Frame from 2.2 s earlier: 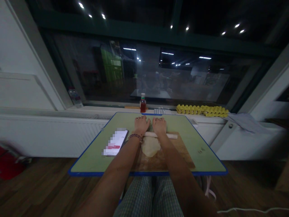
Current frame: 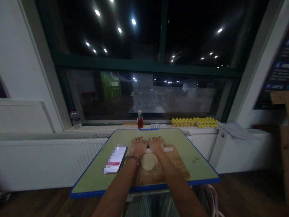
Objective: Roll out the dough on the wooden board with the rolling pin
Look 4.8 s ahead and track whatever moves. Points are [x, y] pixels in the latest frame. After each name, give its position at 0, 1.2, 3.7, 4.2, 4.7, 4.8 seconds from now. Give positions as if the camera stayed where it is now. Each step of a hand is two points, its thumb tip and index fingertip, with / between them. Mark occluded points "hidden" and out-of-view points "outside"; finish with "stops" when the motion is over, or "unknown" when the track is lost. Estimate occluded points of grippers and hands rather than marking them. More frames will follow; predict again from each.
wooden rolling pin: [152, 150] [160, 148] hidden hidden [164, 142] [158, 147]
left hand: [147, 142]/[143, 139] [145, 177]/[147, 165] [152, 172]/[155, 158] [153, 166]/[150, 155] [152, 174]/[150, 161] [152, 176]/[150, 161]
right hand: [149, 139]/[153, 140] [166, 155]/[165, 152] unknown

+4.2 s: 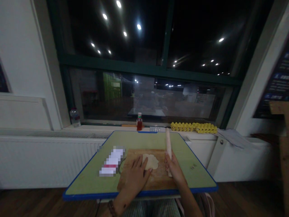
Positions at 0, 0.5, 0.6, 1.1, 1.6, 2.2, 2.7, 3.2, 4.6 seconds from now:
wooden rolling pin: hidden [163, 146] [157, 151] [151, 163] [151, 162] [155, 164] [153, 166] [154, 162] [150, 157]
left hand: [151, 170]/[148, 159] [149, 179]/[148, 165] [149, 181]/[148, 165] [143, 161]/[145, 153] [143, 155]/[144, 149] [146, 155]/[148, 147] [146, 157]/[148, 149] [147, 150]/[146, 141] [148, 149]/[146, 141]

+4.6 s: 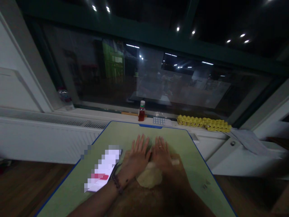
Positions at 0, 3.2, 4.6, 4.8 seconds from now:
wooden rolling pin: [152, 160] hidden [152, 175] [152, 178]

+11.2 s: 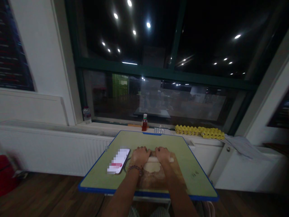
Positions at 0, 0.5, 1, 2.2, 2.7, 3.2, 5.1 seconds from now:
left hand: [149, 152]/[147, 153] [149, 152]/[148, 153] [149, 152]/[148, 153] [149, 151]/[147, 152] [149, 152]/[148, 153] [151, 157]/[148, 155] [149, 153]/[148, 154]
right hand: [157, 148]/[159, 151] [158, 148]/[158, 151] [157, 148]/[159, 151] [158, 148]/[159, 151] [157, 151]/[159, 152] [158, 155]/[159, 153] [157, 156]/[158, 154]

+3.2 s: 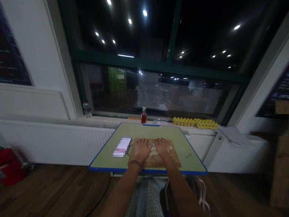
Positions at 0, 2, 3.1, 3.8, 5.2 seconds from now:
left hand: [150, 144]/[148, 142] [148, 140]/[147, 142] [148, 140]/[147, 143] [148, 140]/[147, 143] [147, 158]/[149, 148]
right hand: [157, 142]/[158, 141] [156, 143]/[156, 142] [156, 138]/[157, 139] [156, 138]/[157, 139] [155, 157]/[154, 148]

